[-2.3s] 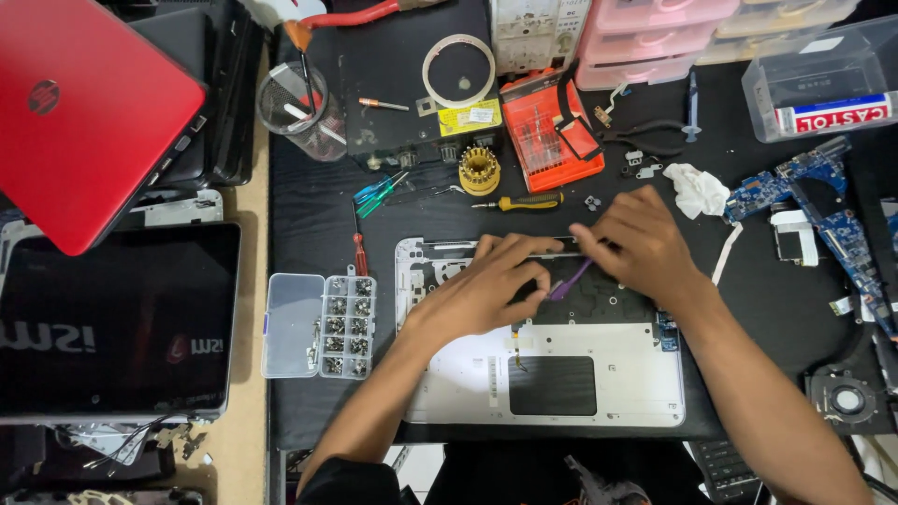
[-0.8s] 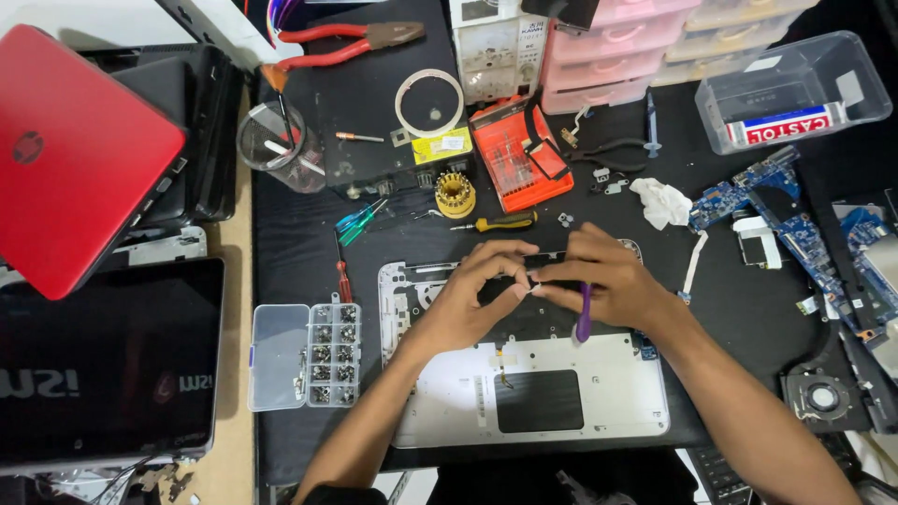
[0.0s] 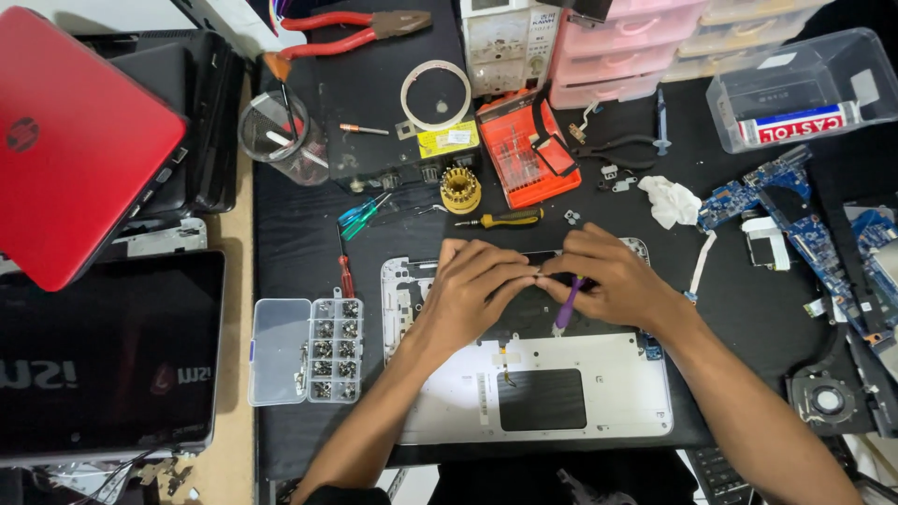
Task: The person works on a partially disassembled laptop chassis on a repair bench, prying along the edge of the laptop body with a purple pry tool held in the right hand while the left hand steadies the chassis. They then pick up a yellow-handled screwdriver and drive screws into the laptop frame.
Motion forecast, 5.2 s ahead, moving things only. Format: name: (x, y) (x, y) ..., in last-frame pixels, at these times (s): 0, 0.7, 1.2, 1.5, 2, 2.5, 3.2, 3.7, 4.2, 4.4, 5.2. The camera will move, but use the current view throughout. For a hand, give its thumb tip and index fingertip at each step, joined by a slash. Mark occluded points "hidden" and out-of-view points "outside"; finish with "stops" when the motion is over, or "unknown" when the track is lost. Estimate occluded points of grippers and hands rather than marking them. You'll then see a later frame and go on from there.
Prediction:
purple pry tool: (568, 304) (552, 284) (550, 283) (550, 283) (552, 280) (553, 276) (556, 277) (547, 288) (555, 276) (550, 283) (561, 285)
left hand: (531, 275)/(531, 275) (530, 288)/(523, 288) (529, 285)/(521, 291) (529, 289)/(522, 289) stops
right hand: (538, 282)/(539, 277) (545, 275)/(576, 266) (544, 277)/(573, 262) (543, 276)/(571, 262) (544, 274)/(571, 259) (546, 271)/(575, 256) (547, 273)/(577, 256) (538, 284)/(565, 268) (549, 266)/(581, 254) (541, 278)/(570, 263) (556, 286)/(583, 260)

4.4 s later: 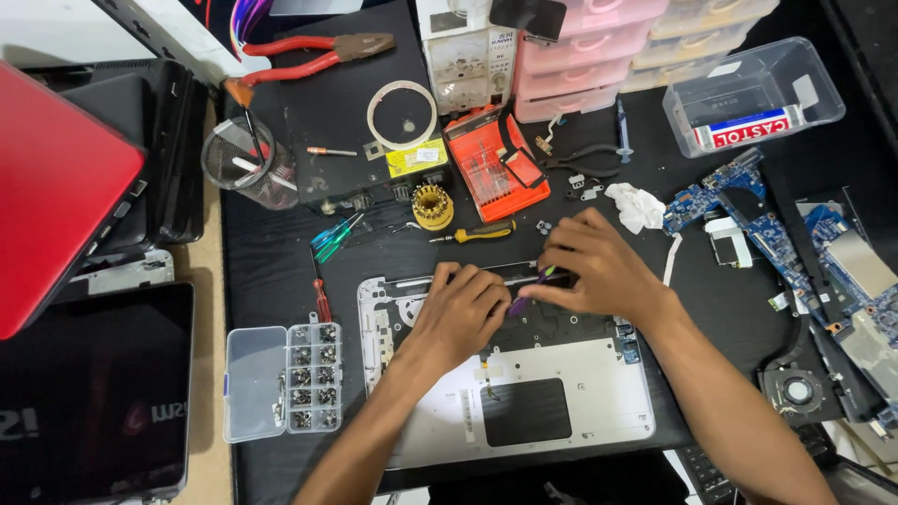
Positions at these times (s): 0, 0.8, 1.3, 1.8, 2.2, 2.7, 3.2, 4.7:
right hand: (518, 290)/(546, 273) (533, 297)/(558, 269) (533, 292)/(555, 269) (525, 293)/(551, 278) (525, 290)/(549, 276) (534, 280)/(560, 267) (525, 289)/(551, 273) (534, 273)/(560, 262)

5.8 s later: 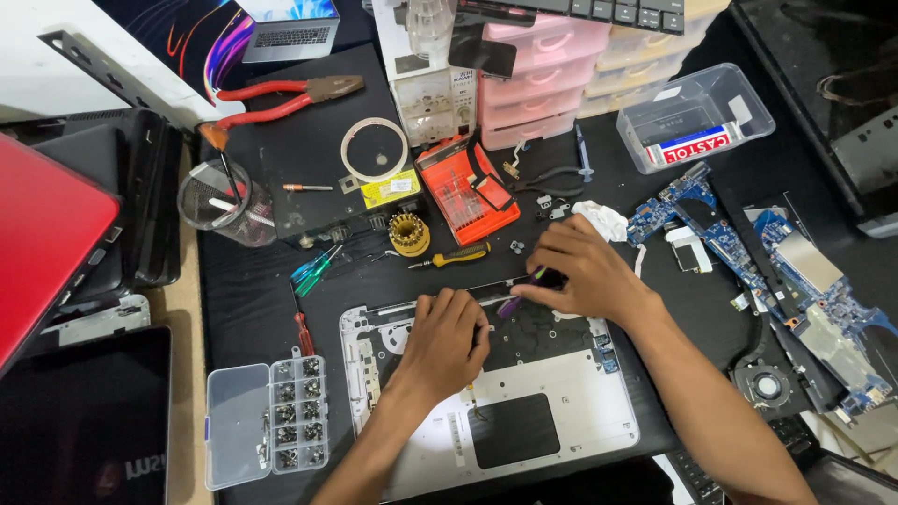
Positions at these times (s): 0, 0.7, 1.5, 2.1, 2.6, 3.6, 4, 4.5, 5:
purple pry tool: (515, 299) (512, 304) (506, 314) (512, 305) (505, 320) (512, 309) stops
right hand: (510, 289)/(534, 274) (509, 291)/(531, 277) (499, 306)/(521, 288) (507, 292)/(531, 279) (494, 307)/(517, 294) (507, 295)/(527, 285) (503, 297)/(521, 288) (504, 290)/(524, 282) (508, 291)/(528, 284)

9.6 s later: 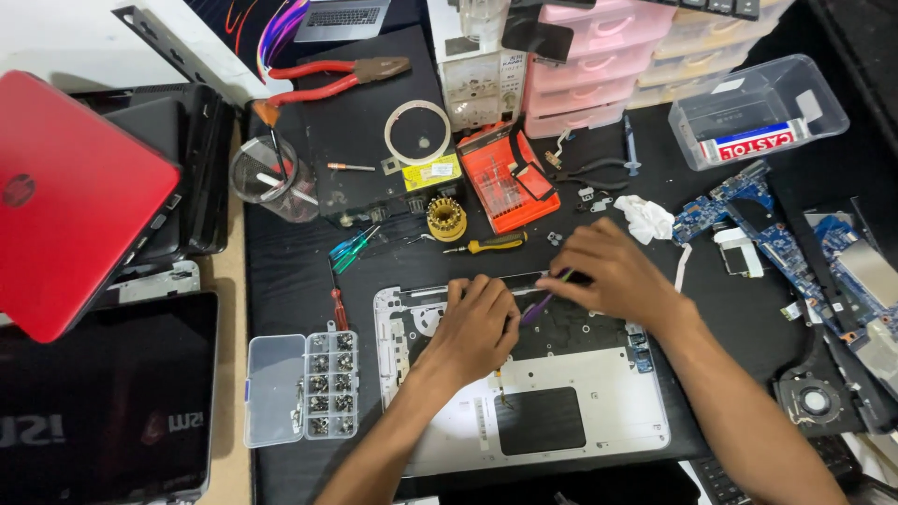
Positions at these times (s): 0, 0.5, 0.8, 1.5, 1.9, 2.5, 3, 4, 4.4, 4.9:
right hand: (536, 283)/(555, 277) (541, 276)/(563, 271) (542, 274)/(560, 269) (540, 275)/(559, 269) (534, 280)/(552, 275) (545, 267)/(564, 264) (531, 281)/(550, 278) (529, 283)/(550, 279) (533, 282)/(551, 276) (542, 272)/(560, 270)

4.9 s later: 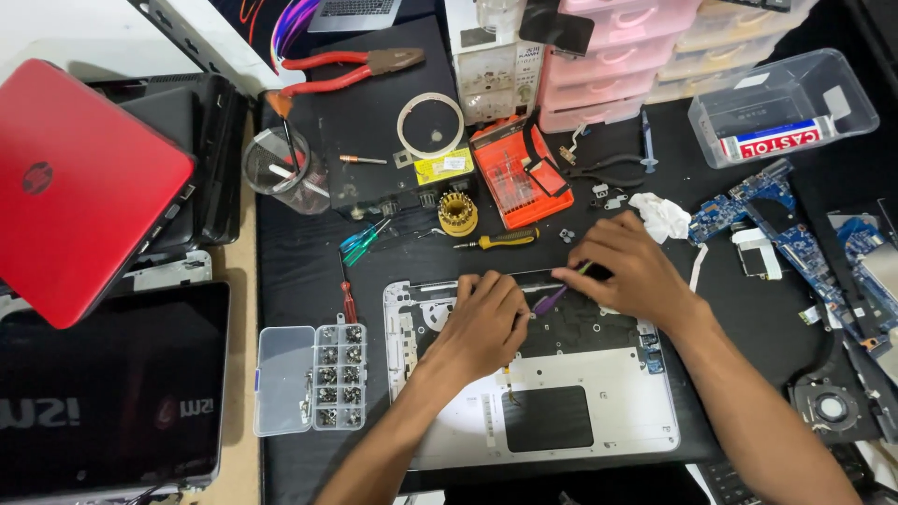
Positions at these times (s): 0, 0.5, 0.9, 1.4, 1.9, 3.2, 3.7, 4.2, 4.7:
purple pry tool: (557, 295) (550, 302) (558, 295) (563, 290) (549, 312) (562, 296) (564, 297) (560, 296) (555, 297)
left hand: (525, 316)/(516, 323) (524, 315)/(516, 324) (526, 315)/(516, 325) (529, 307)/(529, 308) (525, 328)/(518, 326) (526, 323)/(521, 324) (537, 318)/(534, 310) (537, 314)/(532, 311) (531, 313)/(524, 315)
right hand: (554, 270)/(572, 268) (546, 280)/(565, 277) (554, 272)/(573, 269) (562, 263)/(581, 262) (544, 285)/(562, 283) (562, 273)/(583, 271) (562, 271)/(583, 269) (559, 277)/(579, 270) (549, 279)/(571, 273)

